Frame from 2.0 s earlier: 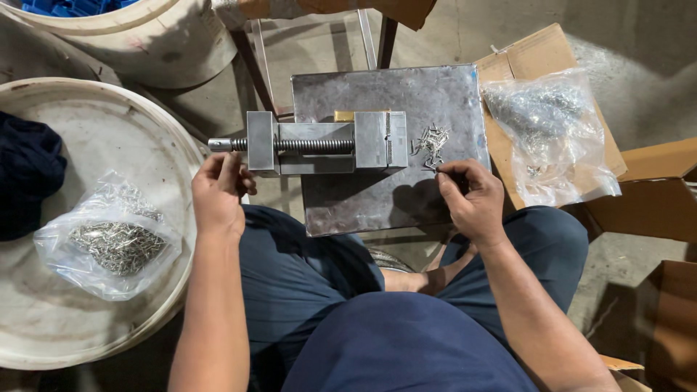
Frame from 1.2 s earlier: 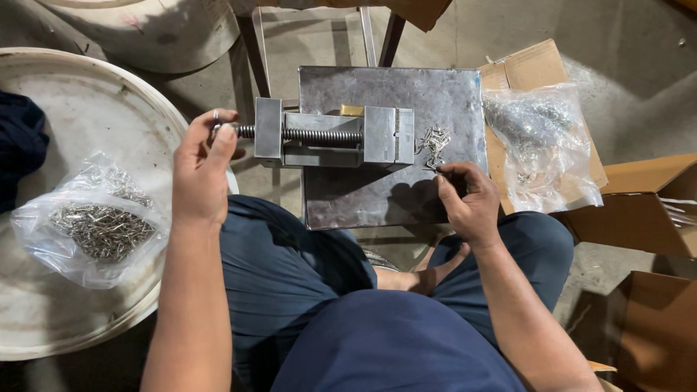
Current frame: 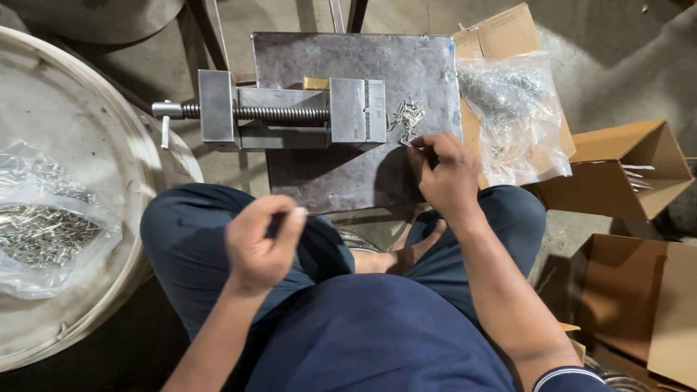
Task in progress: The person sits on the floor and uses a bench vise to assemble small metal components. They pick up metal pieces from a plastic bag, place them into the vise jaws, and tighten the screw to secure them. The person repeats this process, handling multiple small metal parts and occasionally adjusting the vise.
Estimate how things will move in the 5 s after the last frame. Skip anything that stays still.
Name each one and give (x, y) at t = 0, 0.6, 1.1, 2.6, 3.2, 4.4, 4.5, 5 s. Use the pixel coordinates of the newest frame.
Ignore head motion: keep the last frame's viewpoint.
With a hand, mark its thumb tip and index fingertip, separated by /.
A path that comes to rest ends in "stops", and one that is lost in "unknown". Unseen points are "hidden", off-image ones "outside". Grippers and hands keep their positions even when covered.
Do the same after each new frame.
small metal pin: (407, 144) (417, 154) (401, 163) (373, 141) (373, 140) hidden hidden hidden
left hand: (298, 212)/(291, 209) (383, 202)/(391, 186) (383, 201)/(390, 182) (372, 154)/(367, 158) (371, 151)/(363, 158) (314, 188)/(319, 190) (254, 181)/(266, 184) (134, 121)/(188, 134)
right hand: (414, 149)/(417, 143) (426, 162)/(426, 155) (414, 165)/(418, 159) (380, 142)/(385, 136) (379, 141)/(386, 137) (365, 154)/(421, 69) (363, 154)/(410, 54) (352, 156)/(380, 50)

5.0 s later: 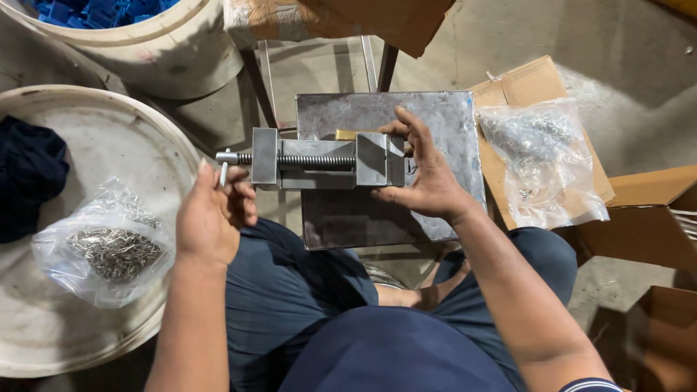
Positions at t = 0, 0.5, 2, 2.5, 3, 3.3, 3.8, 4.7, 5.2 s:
brass hexagonal bar: (351, 135) (351, 135) hidden hidden (443, 97) (423, 121) (406, 123) hidden hidden
left hand: (199, 166)/(239, 176) (235, 145)/(243, 149) (232, 135)/(230, 157) (248, 118)/(237, 131) (374, 195)/(366, 117) (369, 190)/(371, 139) (370, 184)/(370, 141) (371, 186)/(374, 142) (374, 190)/(374, 142)
right hand: (376, 197)/(401, 109) (374, 197)/(394, 114) (335, 192)/(336, 130) (297, 124)/(338, 115) (480, 32)/(458, 65) (453, 52)/(439, 87) (421, 70)/(410, 110) (423, 97)/(416, 137) (405, 116)/(407, 150)

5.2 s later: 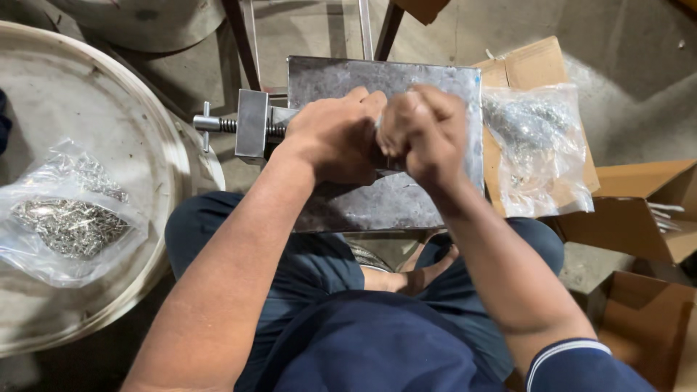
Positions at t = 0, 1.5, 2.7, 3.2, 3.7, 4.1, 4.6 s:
steel bench vise with screw handle: (311, 131) (315, 132) (324, 134) (331, 135) stops
brass hexagonal bar: hidden hidden (466, 107) (479, 150) (474, 152) (465, 154) (461, 151)
left hand: (370, 172)/(372, 118) (379, 162)/(374, 114) (380, 189)/(369, 111) (370, 111)/(347, 113) (360, 72)/(360, 24) (371, 91)/(374, 36) (383, 102)/(373, 41)
right hand: (416, 92)/(413, 131) (428, 80)/(418, 118) (531, 54)/(494, 84) (529, 132)/(514, 125) (534, 137)/(518, 125) (514, 141)/(515, 122) (482, 142)/(495, 121)

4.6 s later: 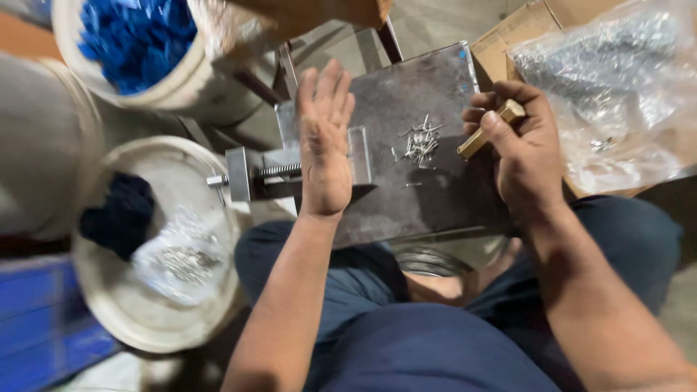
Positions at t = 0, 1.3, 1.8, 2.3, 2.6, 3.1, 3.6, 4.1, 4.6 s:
steel bench vise with screw handle: (293, 168) hidden hidden (312, 154) (309, 162) (295, 167) (281, 180) stops
brass hexagonal bar: (490, 130) hidden hidden (321, 135) stops
bunch of small metal pins: (351, 153) (351, 153) (351, 153) (351, 153) (351, 153) (351, 153) (351, 182) (351, 209) (361, 208)
right hand: (489, 118)/(503, 89) (296, 151)/(295, 136) (309, 154)/(305, 119) (380, 90)/(368, 79) (478, 157)/(470, 144) (451, 170)/(459, 142) (368, 197)/(349, 97) (383, 218)/(366, 148) (431, 214)/(449, 154)

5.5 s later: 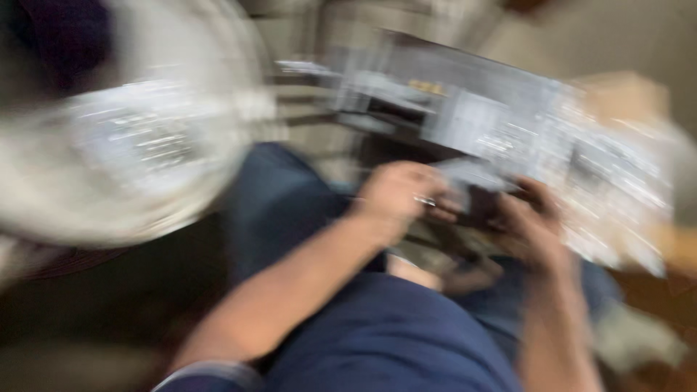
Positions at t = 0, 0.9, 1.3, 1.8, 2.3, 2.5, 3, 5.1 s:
left hand: (440, 179)/(446, 182) (126, 93)/(136, 100) (210, 125)/(211, 108) (237, 121)/(241, 106) (193, 114)/(201, 92) (129, 119)/(126, 104) (162, 145)/(162, 143) unknown
right hand: (508, 205)/(515, 186) (523, 191)/(525, 178) (524, 197)/(528, 183) (520, 197)/(526, 185) (519, 195)/(524, 183) (516, 187)/(518, 176) (508, 205)/(512, 196) unknown

